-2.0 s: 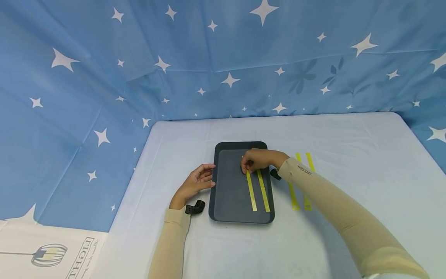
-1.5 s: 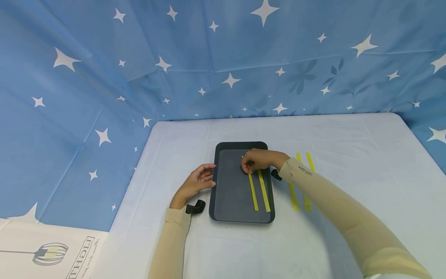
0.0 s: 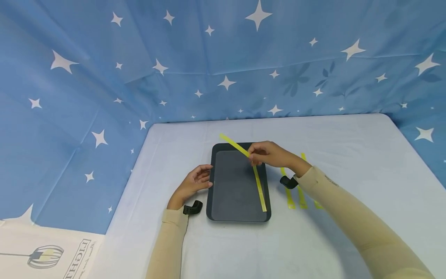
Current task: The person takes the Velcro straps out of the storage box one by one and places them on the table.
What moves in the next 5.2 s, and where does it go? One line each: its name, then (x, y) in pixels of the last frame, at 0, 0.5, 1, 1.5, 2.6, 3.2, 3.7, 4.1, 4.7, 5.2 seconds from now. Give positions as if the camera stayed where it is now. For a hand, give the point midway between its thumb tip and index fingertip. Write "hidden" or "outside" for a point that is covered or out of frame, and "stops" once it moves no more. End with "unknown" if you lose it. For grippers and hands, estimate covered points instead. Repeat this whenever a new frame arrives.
yellow Velcro strap: (245, 153) (260, 151) (276, 156) (295, 158) (321, 170) (324, 178) stops
right hand: (253, 159) (267, 157) (283, 160) (300, 163) (326, 171) (328, 179) (329, 180) (325, 175) (308, 171) (293, 171)

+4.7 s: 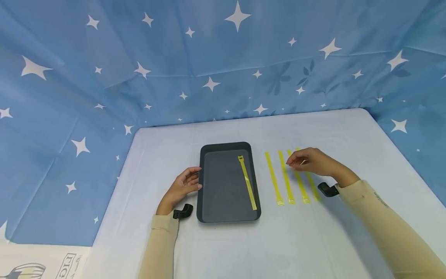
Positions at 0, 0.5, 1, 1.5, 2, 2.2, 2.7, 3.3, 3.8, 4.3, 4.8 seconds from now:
yellow Velcro strap: (247, 182) (247, 182) (247, 182) (247, 182) (247, 182) (247, 182) (247, 182) (247, 182) (239, 175) (227, 155) (233, 148)
right hand: (294, 168) (280, 168) (270, 168) (260, 169) (252, 169) (249, 169) (246, 172) (247, 173) (243, 172) (236, 159) (242, 157)

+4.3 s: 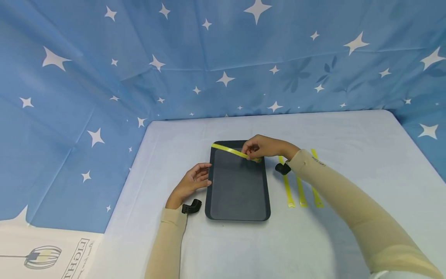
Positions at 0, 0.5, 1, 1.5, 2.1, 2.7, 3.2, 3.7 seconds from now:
yellow Velcro strap: (239, 153) (246, 146) (268, 151) (289, 152) (316, 158) (332, 165) (336, 175) (336, 177)
right hand: (248, 158) (255, 156) (272, 156) (294, 156) (322, 161) (337, 166) (340, 175) (340, 178)

